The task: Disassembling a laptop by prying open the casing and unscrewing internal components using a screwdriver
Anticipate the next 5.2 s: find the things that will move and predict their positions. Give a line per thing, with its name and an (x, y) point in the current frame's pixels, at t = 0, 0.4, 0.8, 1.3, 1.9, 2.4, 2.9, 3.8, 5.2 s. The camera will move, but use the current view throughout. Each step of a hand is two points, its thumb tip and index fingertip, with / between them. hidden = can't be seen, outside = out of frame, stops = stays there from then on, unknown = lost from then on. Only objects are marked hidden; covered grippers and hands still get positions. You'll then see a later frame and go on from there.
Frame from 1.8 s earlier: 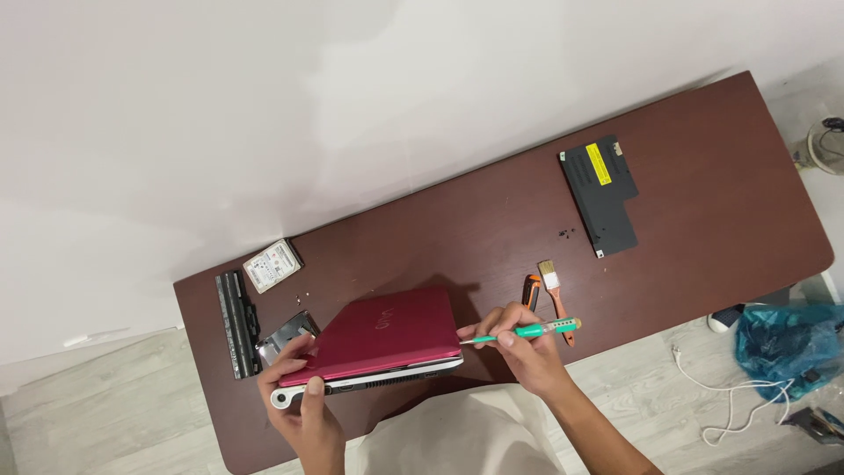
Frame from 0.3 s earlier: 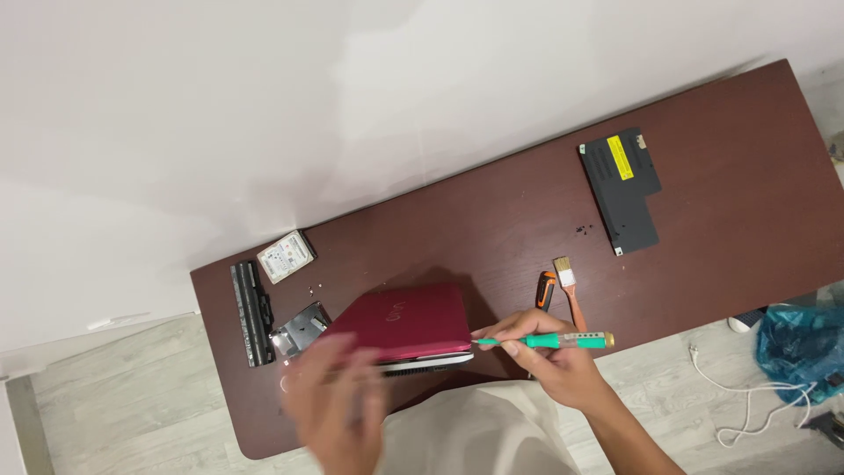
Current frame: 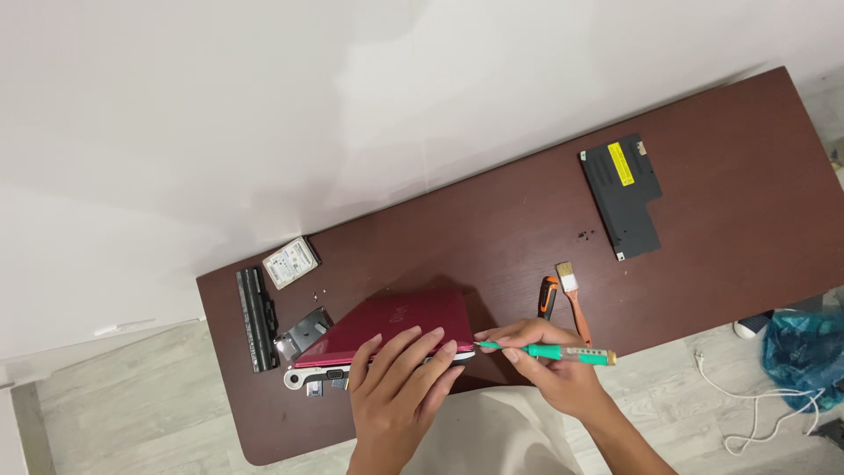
green tester screwdriver: (550, 352) (545, 384) (547, 338) (494, 330) (499, 331) (541, 352) (540, 376) (505, 334) (548, 335)
right hand: (511, 352)/(503, 348) (504, 368)/(499, 369) (510, 344)/(504, 344) (485, 331)/(481, 340) (489, 340)/(483, 344) (505, 355)/(497, 354) (503, 367)/(496, 360) (493, 340)/(486, 346) (509, 342)/(503, 350)

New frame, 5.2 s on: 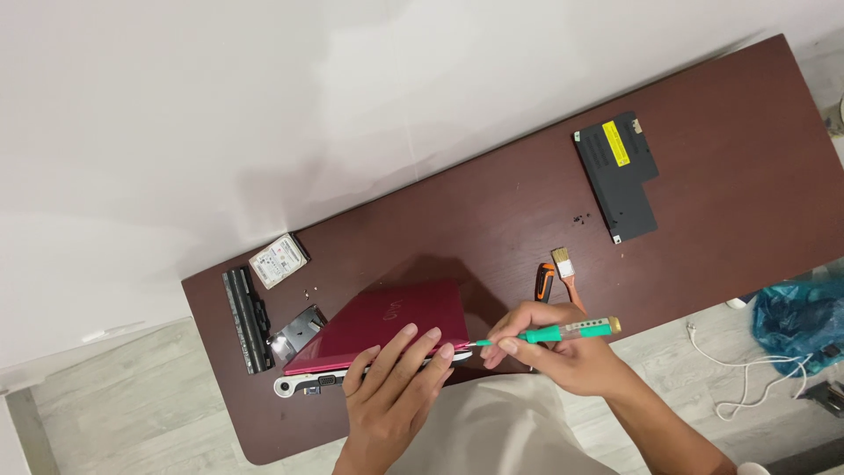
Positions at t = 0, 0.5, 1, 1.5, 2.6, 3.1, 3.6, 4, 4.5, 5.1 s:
green tester screwdriver: (545, 334) (547, 334) (506, 323) (508, 320) (545, 331) (537, 337) (538, 377) (537, 339) (538, 347) (540, 356)
left hand: (449, 360)/(450, 349) (451, 354)/(451, 346) (448, 359)/(450, 349) (448, 357)/(450, 347) (446, 355)/(451, 343) (446, 357)/(449, 344) (446, 357)/(449, 344) (446, 357)/(449, 345) (445, 358)/(451, 344) (399, 363)/(367, 328)
right hand: (505, 343)/(499, 350) (511, 339)/(505, 343) (494, 331)/(487, 337) (495, 332)/(487, 335) (506, 344)/(503, 340) (501, 346)/(496, 344) (497, 367)/(491, 367) (498, 345)/(495, 347) (491, 353)/(490, 351) (493, 352)/(493, 356)

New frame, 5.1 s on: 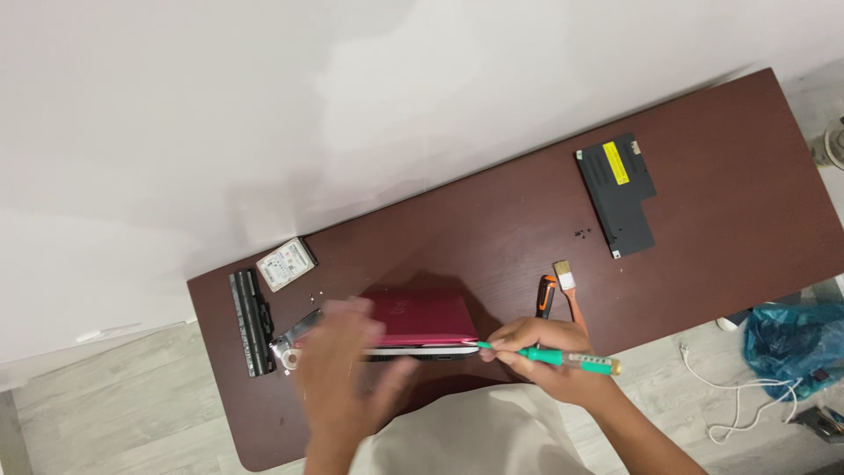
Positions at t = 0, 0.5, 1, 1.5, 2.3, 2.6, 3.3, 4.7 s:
red and silver laptop: (402, 326) (384, 329) stops
green tester screwdriver: (546, 356) (543, 338) (553, 357) (566, 361) (558, 404) (559, 373) (551, 369) (539, 401)
left hand: (409, 360)/(380, 324) (325, 330)/(331, 324) (322, 327)/(329, 304) (324, 329)/(330, 308) (327, 324)/(338, 328) (326, 327)/(337, 331) (327, 327)/(336, 331) (427, 362)/(414, 362)
right hand: (501, 352)/(500, 356) (507, 344)/(503, 345) (522, 360)/(516, 359) (525, 361)/(523, 360) (508, 387)/(511, 384) (511, 372)/(514, 373) (510, 366)/(504, 364) (489, 364)/(493, 372)

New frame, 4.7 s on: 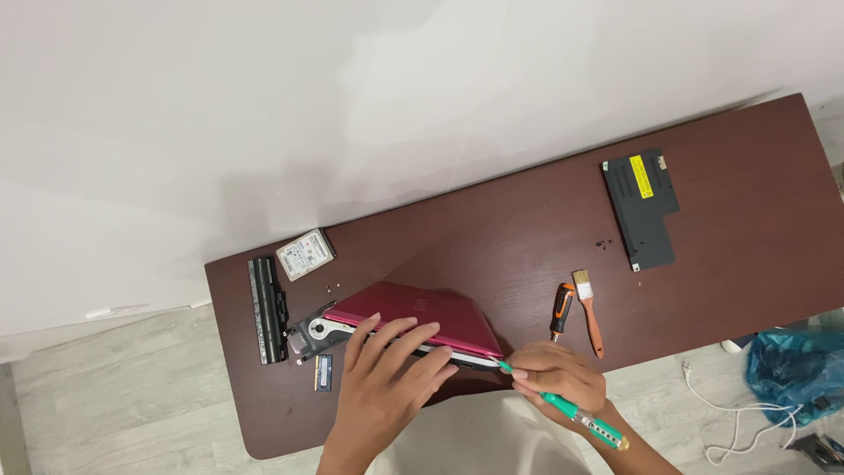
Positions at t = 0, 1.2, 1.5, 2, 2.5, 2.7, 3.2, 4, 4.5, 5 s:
green tester screwdriver: (563, 405) (629, 384) (556, 372) (540, 373) (534, 329) (541, 376) (539, 351) (556, 393) (549, 350) (548, 350)
right hand: (513, 365)/(519, 373) (573, 374)/(569, 368) (508, 363)/(503, 364) (495, 372)/(486, 366) (486, 347)/(486, 350) (495, 380)/(490, 370) (493, 363)/(485, 357) (510, 382)/(506, 369) (503, 362)/(500, 361) (503, 361)/(494, 360)

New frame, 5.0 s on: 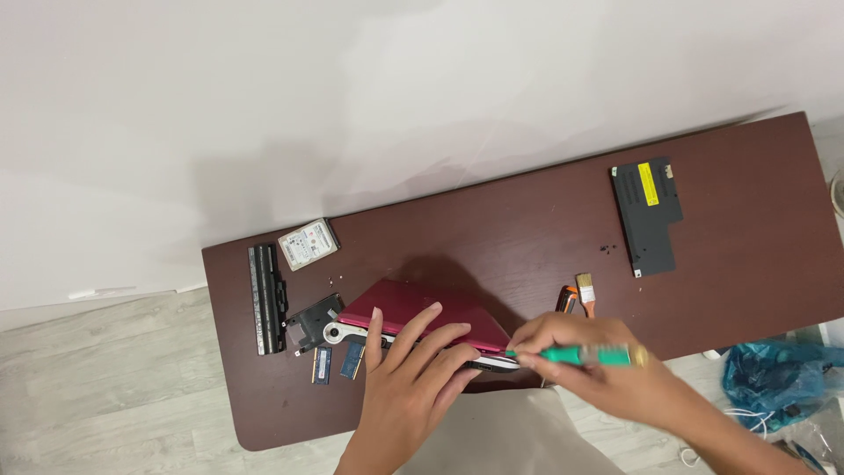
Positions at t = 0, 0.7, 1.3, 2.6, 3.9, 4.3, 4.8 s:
red and silver laptop: (421, 325) (420, 323) (427, 322) (425, 326) (427, 307) stops
green tester screwdriver: (570, 355) (560, 375) (567, 339) (579, 279) (543, 306) (544, 301) (543, 310)
left hand: (475, 363)/(471, 358) (475, 359)/(471, 349) (471, 343)/(476, 335) (475, 366)/(469, 361) (415, 304)/(375, 269) (416, 300)/(376, 266) (415, 309)/(377, 272)
right hand: (524, 364)/(514, 362) (523, 369)/(528, 367) (532, 342)/(526, 345) (534, 298)/(531, 300) (501, 288)/(508, 276) (508, 279)/(513, 272) (509, 292)/(508, 275)

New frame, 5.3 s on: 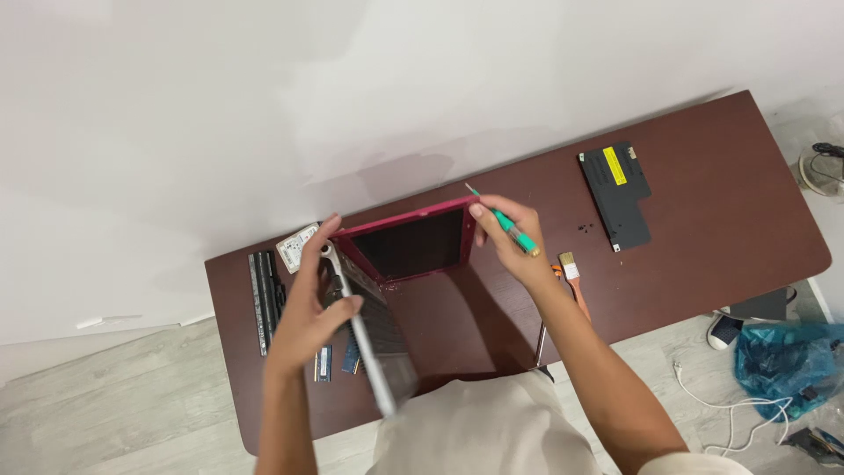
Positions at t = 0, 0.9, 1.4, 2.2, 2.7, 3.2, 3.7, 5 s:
red and silver laptop: (385, 288) (424, 321) (449, 335) (437, 340) (434, 348) (432, 336) (428, 340) (423, 345)
green tester screwdriver: (505, 223) (459, 203) (425, 215) (432, 242) (435, 269) (410, 277) (386, 275) (382, 275)
left hand: (363, 307)/(336, 214) (378, 251)/(382, 260) (386, 275)/(390, 294) (384, 294)/(387, 297) (386, 298)/(391, 281) (344, 267)/(365, 273) (347, 267)/(364, 266) (366, 271)/(373, 273)
right hand: (475, 206)/(463, 204) (407, 205)/(398, 196) (387, 227)/(383, 224) (385, 250)/(383, 242) (389, 285)/(387, 268) (410, 288)/(377, 242) (387, 282)/(376, 266) (386, 280)/(380, 278)

